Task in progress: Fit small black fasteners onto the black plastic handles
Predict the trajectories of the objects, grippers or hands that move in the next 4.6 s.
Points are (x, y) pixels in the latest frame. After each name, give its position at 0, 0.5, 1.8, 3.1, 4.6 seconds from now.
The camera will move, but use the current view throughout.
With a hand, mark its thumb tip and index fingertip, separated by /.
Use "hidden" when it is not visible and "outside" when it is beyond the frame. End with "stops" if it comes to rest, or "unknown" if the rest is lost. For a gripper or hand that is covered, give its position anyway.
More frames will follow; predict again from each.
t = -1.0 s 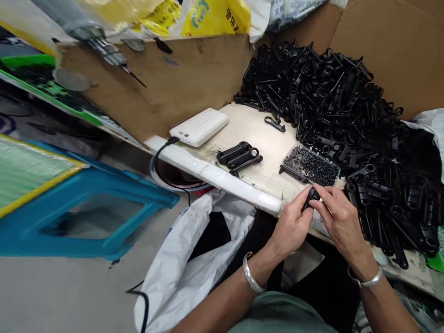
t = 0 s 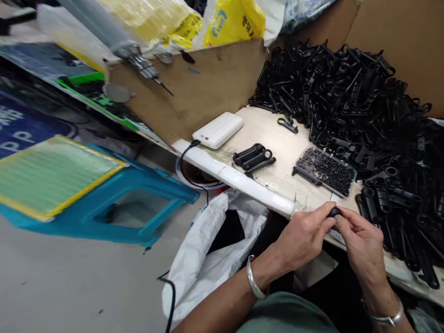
black plastic handle with ring end: (333, 214) (262, 154) hidden hidden hidden
small stack of black handles: (254, 159) (259, 160) (269, 169) stops
black plastic handle with ring end: hidden hidden (339, 209) (325, 207) (269, 160)
small round black fastener: hidden hidden hidden (331, 201) (279, 159)
left hand: (332, 221)/(342, 210) (264, 146)/(268, 144) (322, 209)/(332, 207) (336, 219)/(340, 195) (279, 186)/(285, 185)
right hand: (333, 215)/(329, 206) (333, 210)/(329, 199) (346, 213)/(339, 209) (337, 210)/(331, 197) (321, 164)/(314, 168)

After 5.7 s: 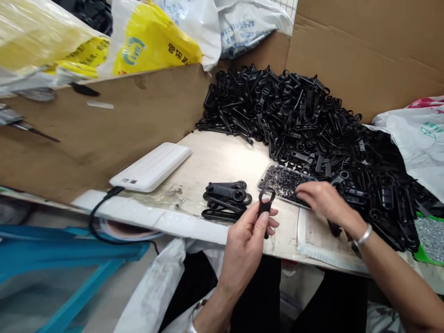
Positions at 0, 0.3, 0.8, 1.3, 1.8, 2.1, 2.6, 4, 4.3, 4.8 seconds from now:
black plastic handle with ring end: (264, 209) (281, 218) (284, 226) (257, 220) (259, 220) (265, 219) (276, 219) (285, 226) (287, 227) (287, 237)
small round black fastener: hidden hidden hidden hidden hidden hidden (297, 180) (291, 219) (291, 222) (293, 230)
left hand: (269, 211)/(271, 202) (289, 218)/(287, 205) (292, 225)/(288, 210) (266, 219)/(259, 204) (266, 217)/(261, 205) (272, 214)/(268, 200) (284, 217)/(280, 202) (296, 233)/(296, 209) (290, 235)/(293, 213) (294, 240)/(297, 222)
right hand: (296, 193)/(293, 197) (307, 167)/(305, 166) (314, 166)/(312, 167) (302, 173)/(298, 175) (298, 184)/(294, 186) (298, 164)/(292, 164) (297, 188)/(296, 183) (292, 225)/(291, 220) (293, 230)/(292, 224) (292, 238)/(291, 234)

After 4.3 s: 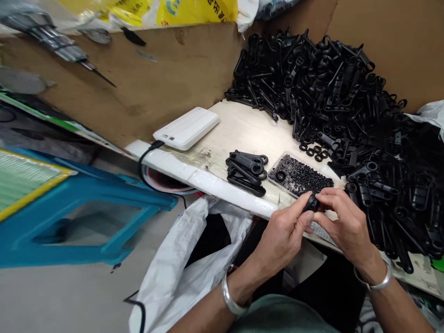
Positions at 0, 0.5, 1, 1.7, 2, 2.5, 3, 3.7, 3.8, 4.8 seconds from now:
black plastic handle with ring end: (309, 205) (307, 215) hidden hidden hidden hidden hidden hidden hidden hidden
small round black fastener: (280, 176) (280, 176) (280, 176) (283, 171) (285, 171) (321, 169) (355, 231) (363, 202) (355, 195) (340, 209)
black plastic handle with ring end: hidden hidden hidden hidden hidden hidden hidden (332, 187) (329, 191) (332, 213)
left hand: (311, 213)/(315, 194) (314, 218)/(317, 203) (302, 231)/(306, 197) (255, 162)/(260, 154) (266, 158)/(270, 151) (313, 180)/(320, 172) (329, 143)/(328, 148) (340, 196)/(342, 180) (339, 206)/(341, 179) (333, 217)/(342, 200)
right hand: (315, 209)/(316, 203) (312, 217)/(312, 213) (299, 220)/(288, 223) (293, 183)/(279, 174) (291, 173)/(286, 175) (319, 172)/(314, 170) (363, 231)/(342, 221) (356, 211)/(357, 193) (351, 202)/(353, 186) (332, 211)/(323, 202)

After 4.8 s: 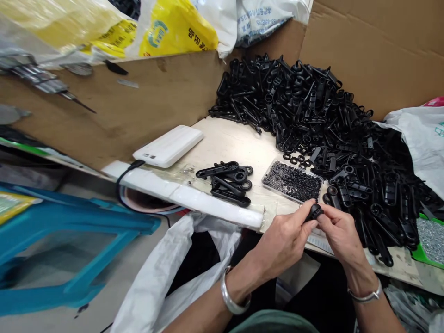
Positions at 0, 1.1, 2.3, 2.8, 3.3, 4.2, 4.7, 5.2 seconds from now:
black plastic handle with ring end: hidden hidden (289, 191) (288, 197) (290, 195) (288, 205) (252, 181) (220, 161)
small round black fastener: hidden (317, 133) (312, 174) (304, 186) (298, 185) (292, 202) (262, 181) (237, 163)
small round black fastener: hidden hidden hidden hidden hidden hidden (299, 157) (313, 151)
left hand: (311, 218)/(319, 202) (245, 162)/(252, 152) (298, 201)/(295, 175) (298, 207)/(294, 180) (302, 209)/(300, 180) (291, 210)/(299, 197) (229, 165)/(246, 168) (289, 142)/(292, 143)
right hand: (311, 213)/(304, 205) (318, 130)/(319, 134) (312, 176)/(309, 168) (301, 192)/(301, 178) (300, 191)/(299, 178) (295, 204)/(284, 213) (306, 159)/(296, 157) (311, 156)/(308, 147)

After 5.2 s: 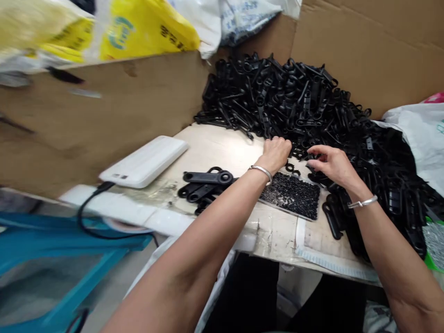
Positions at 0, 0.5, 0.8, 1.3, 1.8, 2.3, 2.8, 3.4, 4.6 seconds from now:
black plastic handle with ring end: hidden (287, 143) (305, 202) (306, 209) (308, 220) hidden hidden hidden hidden
small round black fastener: (310, 157) (325, 190) (326, 198) (316, 200) (318, 212) hidden hidden hidden hidden
black plastic handle with ring end: hidden hidden hidden hidden hidden hidden hidden (281, 146) (292, 228)
small round black fastener: hidden hidden hidden hidden hidden hidden (290, 167) (317, 177) (323, 214)
left hand: (283, 148)/(287, 148) (283, 155)/(290, 153) (311, 215)/(315, 193) (314, 228)/(323, 203) (309, 238)/(314, 207) (255, 211)/(270, 196) (253, 173)/(252, 177) (263, 146)/(273, 147) (306, 227)/(300, 209)
right hand: (308, 163)/(305, 153) (324, 198)/(321, 183) (329, 208)/(328, 193) (317, 207)/(315, 193) (321, 215)/(316, 201) (292, 185)/(289, 174) (288, 162)/(286, 162) (322, 168)/(315, 169) (318, 227)/(317, 209)

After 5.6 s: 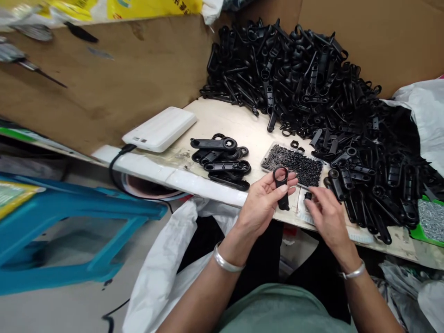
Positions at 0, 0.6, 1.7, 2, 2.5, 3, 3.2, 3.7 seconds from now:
black plastic handle with ring end: (282, 188) (279, 196) (291, 196) (268, 170) hidden hidden hidden hidden
small round black fastener: (308, 195) (312, 197) (295, 192) hidden hidden hidden hidden hidden
left hand: (293, 186)/(287, 174) (293, 197)/(291, 185) (291, 202)/(299, 187) (264, 178)/(272, 164) (249, 169)/(262, 165) (256, 171)/(266, 165) (255, 172)/(264, 165) (262, 179)/(271, 172)
right hand: (312, 199)/(307, 190) (311, 205)/(305, 194) (292, 196)/(287, 210) (316, 161)/(310, 166) (353, 148)/(349, 150) (363, 128)/(360, 125) (354, 133)/(351, 126) (350, 135)/(349, 126)

